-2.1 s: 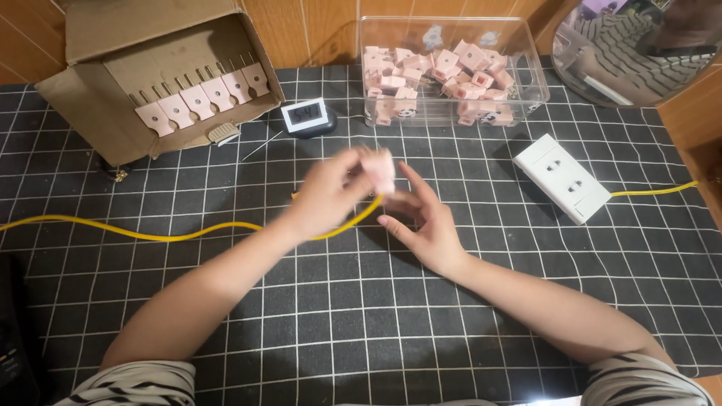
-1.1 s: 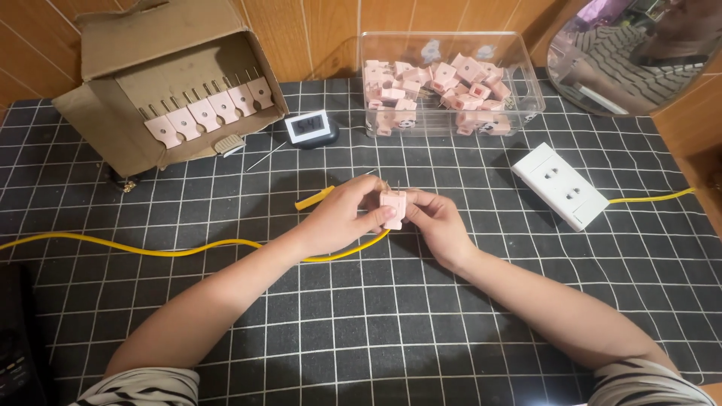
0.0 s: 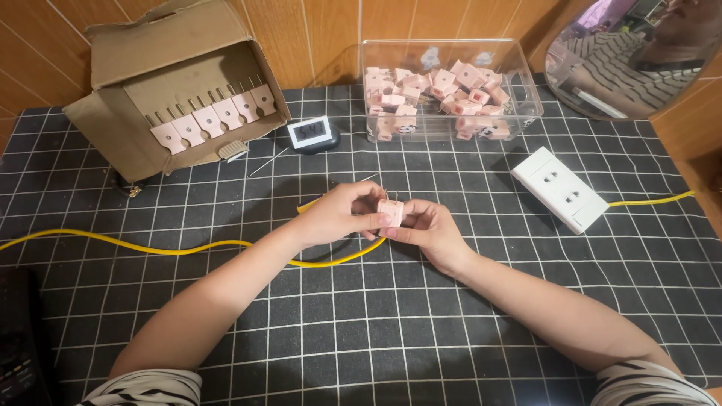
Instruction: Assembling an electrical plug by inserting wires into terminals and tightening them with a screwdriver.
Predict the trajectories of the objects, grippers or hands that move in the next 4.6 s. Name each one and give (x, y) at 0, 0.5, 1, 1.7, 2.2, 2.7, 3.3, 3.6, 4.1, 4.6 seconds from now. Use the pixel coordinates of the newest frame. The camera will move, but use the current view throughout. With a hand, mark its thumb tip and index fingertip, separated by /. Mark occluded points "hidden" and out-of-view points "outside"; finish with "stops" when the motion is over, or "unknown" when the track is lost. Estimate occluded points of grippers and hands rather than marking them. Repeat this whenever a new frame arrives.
pink plug with yellow cable: (390, 214) (387, 216) (390, 218) (386, 207) (390, 206) (392, 207) (394, 207) (395, 209) (403, 201) (402, 200)
yellow-handled screwdriver: (309, 206) (309, 206) (309, 206) (309, 206) (309, 206) (309, 206) (309, 206) (309, 206) (331, 197) (327, 191)
left hand: (392, 221)/(392, 208) (387, 214)/(389, 206) (392, 217)/(395, 207) (387, 208)/(386, 195) (391, 214)/(388, 199) (392, 214)/(389, 195) (391, 212)/(391, 195) (391, 212)/(390, 195) (317, 215)/(319, 189) (320, 184)/(328, 183)
right hand: (382, 235)/(389, 221) (396, 215)/(384, 213) (392, 212)/(384, 211) (396, 213)/(384, 203) (384, 223)/(384, 205) (382, 223)/(384, 204) (383, 223)/(386, 206) (384, 224)/(389, 212) (395, 212)/(400, 208) (396, 210)/(399, 206)

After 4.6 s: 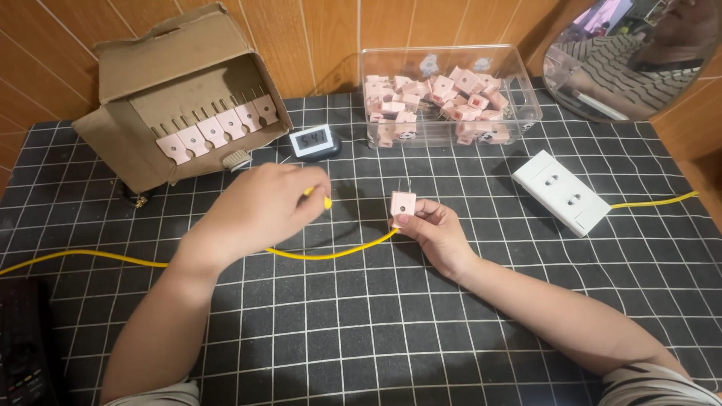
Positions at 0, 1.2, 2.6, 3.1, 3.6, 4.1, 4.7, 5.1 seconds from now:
yellow-handled screwdriver: (324, 201) (351, 208) (347, 214) (352, 221) (369, 239) (365, 235) (361, 229) (369, 232)
left hand: (320, 192)/(328, 191) (352, 219)/(359, 198) (358, 216)/(352, 211) (366, 224)/(355, 219) (370, 245)/(374, 239) (366, 242)/(361, 237) (365, 239)/(361, 236) (374, 240)/(371, 235)
right hand: (397, 216)/(399, 212) (395, 214)/(397, 210) (392, 215)/(393, 210) (391, 217)/(394, 212) (383, 226)/(389, 217) stops

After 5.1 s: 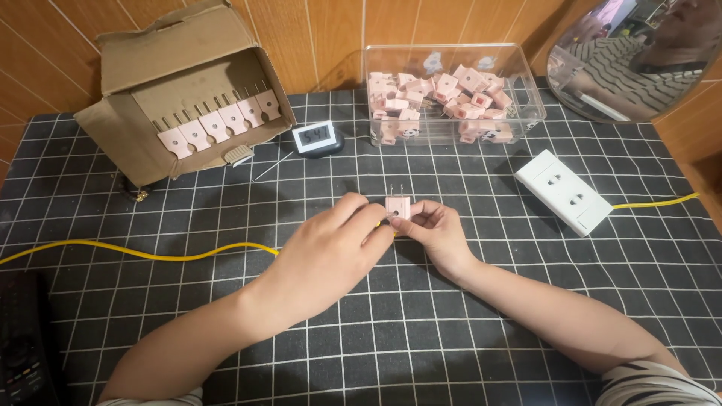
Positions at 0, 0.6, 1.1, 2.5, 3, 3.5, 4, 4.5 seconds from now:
pink plug with yellow cable: (398, 209) (398, 209) (398, 207) (401, 204) (422, 194) (438, 176) (422, 176) (419, 175)
yellow-handled screwdriver: (378, 226) hidden hidden (380, 215) (377, 200) (374, 187) (366, 182) (338, 182)
left hand: (382, 235)/(378, 229) (376, 226)/(376, 210) (383, 239)/(392, 228) (377, 227)/(383, 226) (376, 211)/(382, 199) (375, 196)/(386, 181) (364, 186)/(369, 178) (395, 211)/(398, 209)
right hand: (387, 220)/(395, 216) (388, 220)/(396, 216) (388, 220)/(396, 216) (392, 216)/(400, 212) (410, 205)/(421, 200) (429, 188)/(445, 180) (420, 187)/(426, 185) (425, 177)/(417, 175)

